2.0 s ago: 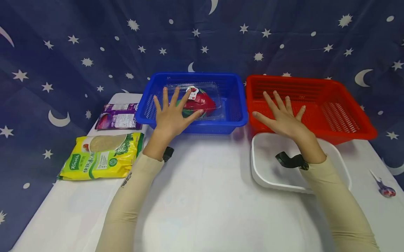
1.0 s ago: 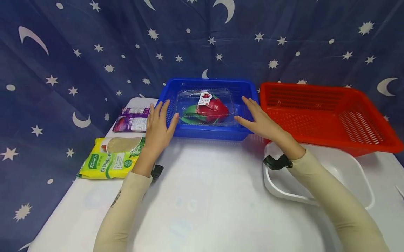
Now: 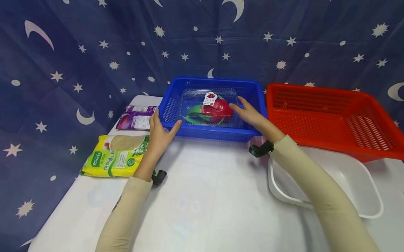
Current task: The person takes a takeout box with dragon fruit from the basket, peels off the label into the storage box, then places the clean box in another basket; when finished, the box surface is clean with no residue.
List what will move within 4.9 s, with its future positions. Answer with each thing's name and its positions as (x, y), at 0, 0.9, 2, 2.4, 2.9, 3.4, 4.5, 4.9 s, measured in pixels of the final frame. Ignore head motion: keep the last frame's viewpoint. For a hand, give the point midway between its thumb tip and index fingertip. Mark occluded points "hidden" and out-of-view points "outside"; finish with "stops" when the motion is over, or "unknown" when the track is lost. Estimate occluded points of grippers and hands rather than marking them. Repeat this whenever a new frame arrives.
clear plastic box with dragon fruit: (209, 107) (208, 107) (214, 104) (214, 101) (217, 97) (223, 94) (234, 117) (237, 127)
white and red fruit label sticker: (210, 99) (210, 99) (213, 96) (214, 92) (219, 85) (226, 81) (238, 102) (241, 112)
left hand: (168, 115) (169, 115) (169, 115) (169, 116) (169, 116) (168, 114) (193, 110) (193, 118)
right hand: (234, 100) (233, 101) (238, 93) (241, 92) (247, 88) (257, 85) (274, 104) (279, 116)

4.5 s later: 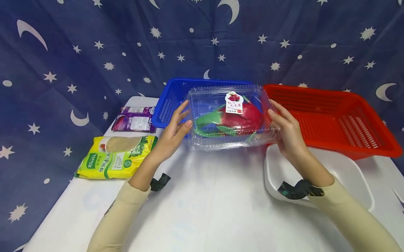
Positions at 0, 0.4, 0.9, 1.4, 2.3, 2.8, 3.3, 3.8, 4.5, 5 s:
clear plastic box with dragon fruit: (230, 118) (233, 127) (227, 142) (222, 160) (212, 164) stops
white and red fruit label sticker: (234, 103) (237, 113) (232, 129) (227, 148) (216, 153) stops
left hand: (190, 111) (190, 118) (182, 133) (177, 147) (175, 151) (174, 152) (172, 150) (174, 149) (178, 150) (178, 151)
right hand: (269, 104) (273, 116) (274, 139) (268, 164) (248, 167) (246, 165) (249, 172) (255, 173) (234, 153) (219, 144)

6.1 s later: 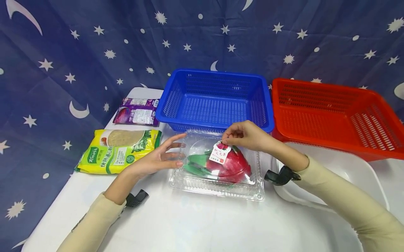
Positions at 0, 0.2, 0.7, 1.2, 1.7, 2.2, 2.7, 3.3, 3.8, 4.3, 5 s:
white and red fruit label sticker: (220, 153) (220, 154) (221, 155) (220, 157) (223, 157) (225, 157) (232, 158) (244, 167) (269, 173) (301, 178) (312, 179)
right hand: (224, 143) (226, 143) (227, 146) (231, 151) (235, 154) (237, 154) (243, 153) (258, 159) (284, 166) (314, 171) (324, 175)

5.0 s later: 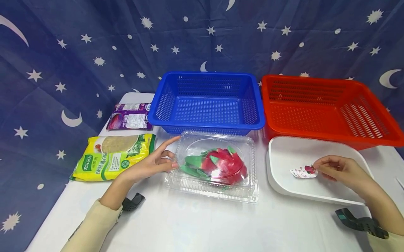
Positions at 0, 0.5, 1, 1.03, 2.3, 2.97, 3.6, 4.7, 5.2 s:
clear plastic box with dragon fruit: (213, 165) (213, 165) (213, 165) (213, 165) (213, 164) (215, 165) (217, 166) (222, 159) (239, 147)
left hand: (177, 150) (177, 151) (177, 150) (176, 150) (186, 142) (187, 143) (185, 143) (185, 134) (196, 122)
right hand: (315, 166) (312, 166) (317, 163) (318, 163) (380, 145) (386, 137) (394, 129) stops

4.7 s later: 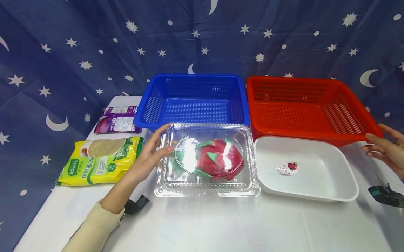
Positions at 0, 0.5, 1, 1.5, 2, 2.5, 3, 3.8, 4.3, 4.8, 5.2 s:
clear plastic box with dragon fruit: (208, 159) (223, 147) (248, 135) (271, 119) (295, 110) (307, 101) (307, 95) (300, 103) (305, 104) (307, 105) (310, 108)
left hand: (170, 135) (181, 124) (200, 112) (226, 96) (251, 85) (262, 80) (272, 76) (277, 82) (285, 91) (284, 98) (283, 106)

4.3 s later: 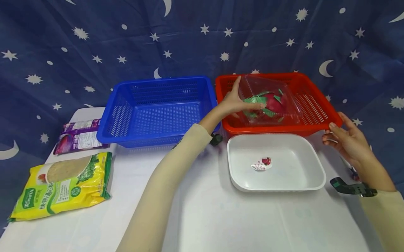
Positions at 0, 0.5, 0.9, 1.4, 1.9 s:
clear plastic box with dragon fruit: (268, 102) (271, 102) (274, 104) (276, 105) (273, 106)
left hand: (250, 89) (250, 96) (250, 103) (250, 106) (244, 104)

